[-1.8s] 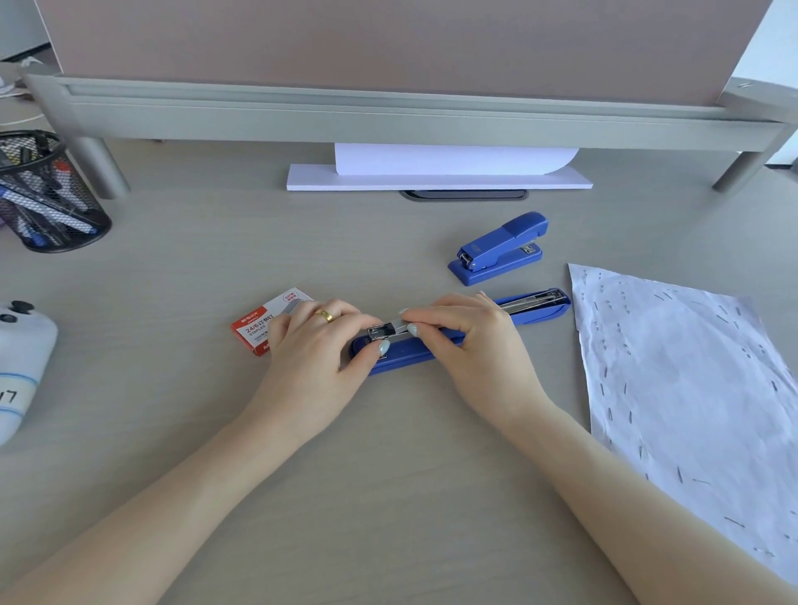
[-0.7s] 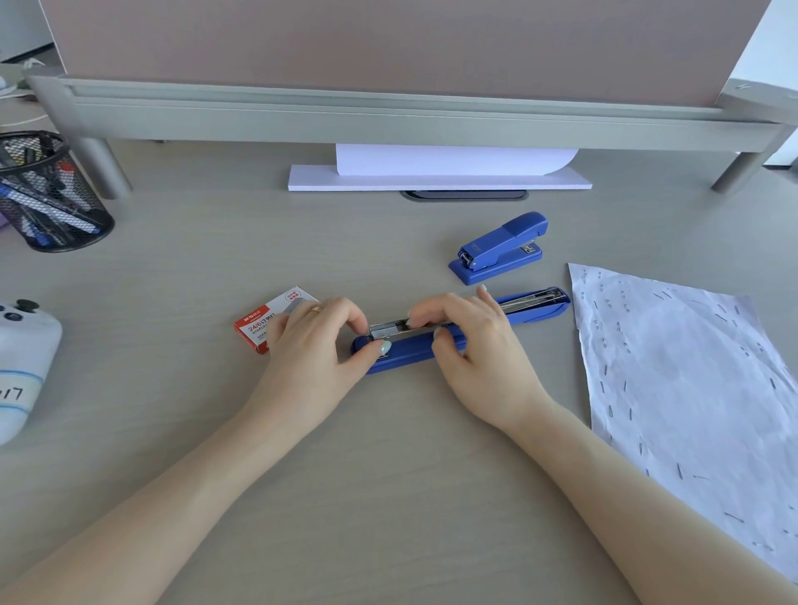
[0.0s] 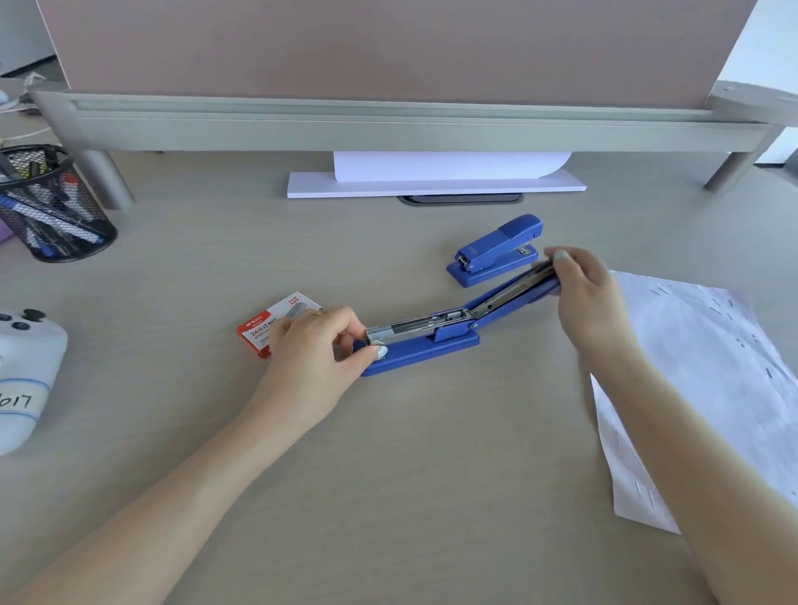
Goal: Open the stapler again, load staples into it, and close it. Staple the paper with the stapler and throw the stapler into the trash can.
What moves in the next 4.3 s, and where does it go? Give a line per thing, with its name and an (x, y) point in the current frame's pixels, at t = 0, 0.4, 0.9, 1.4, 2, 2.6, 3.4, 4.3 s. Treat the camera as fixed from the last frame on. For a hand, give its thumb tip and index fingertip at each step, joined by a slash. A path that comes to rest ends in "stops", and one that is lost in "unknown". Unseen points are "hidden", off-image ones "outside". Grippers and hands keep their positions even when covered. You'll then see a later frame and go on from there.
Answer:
large blue stapler: (420, 341) (417, 339) (409, 342) (432, 364) (529, 353) (540, 318) (549, 324) (578, 332)
white paper covered in staples: (698, 393) (698, 393) (698, 393) (698, 393) (698, 393) (705, 385) (688, 375) (696, 377)
left hand: (381, 343)/(362, 349) (381, 343)/(360, 343) (363, 373)/(357, 344) (374, 362)/(388, 332) (517, 350)/(502, 325) (538, 319)/(516, 303) (560, 269)/(550, 299) (560, 268)/(567, 294)
right hand: (558, 253)/(534, 268) (400, 285)/(400, 240) (383, 341)/(363, 300) (400, 360)/(394, 333) (585, 366)/(611, 321) (607, 372)/(618, 380) (607, 361)/(601, 368) (613, 366)/(622, 376)

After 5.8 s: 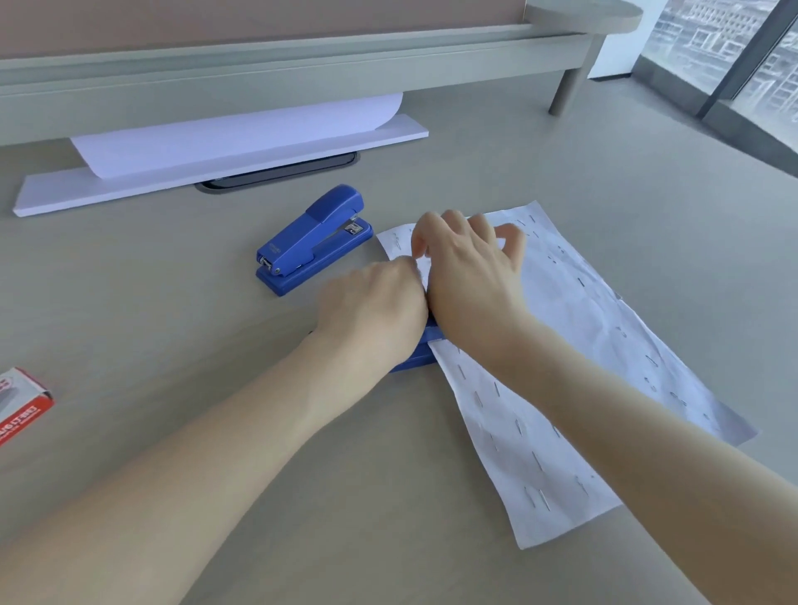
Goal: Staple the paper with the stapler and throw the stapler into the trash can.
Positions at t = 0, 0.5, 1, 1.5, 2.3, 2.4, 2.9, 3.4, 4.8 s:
large blue stapler: (401, 342) (396, 338) (391, 332) (367, 319) (357, 323) (357, 323) (357, 323) hidden hidden
white paper covered in staples: (549, 355) (545, 352) (570, 356) (595, 343) (641, 260) (693, 265) outside outside outside
left hand: (393, 285)/(399, 287) (390, 286)/(398, 297) (426, 249)/(394, 284) (402, 292)/(357, 301) (692, 498)/(663, 342) outside/(769, 348) outside outside outside/(796, 581)
right hand: (455, 263)/(425, 239) (471, 287)/(436, 261) (433, 354)/(452, 292) (505, 341)/(502, 357) (680, 356)/(654, 332) (713, 358)/(681, 330) unknown

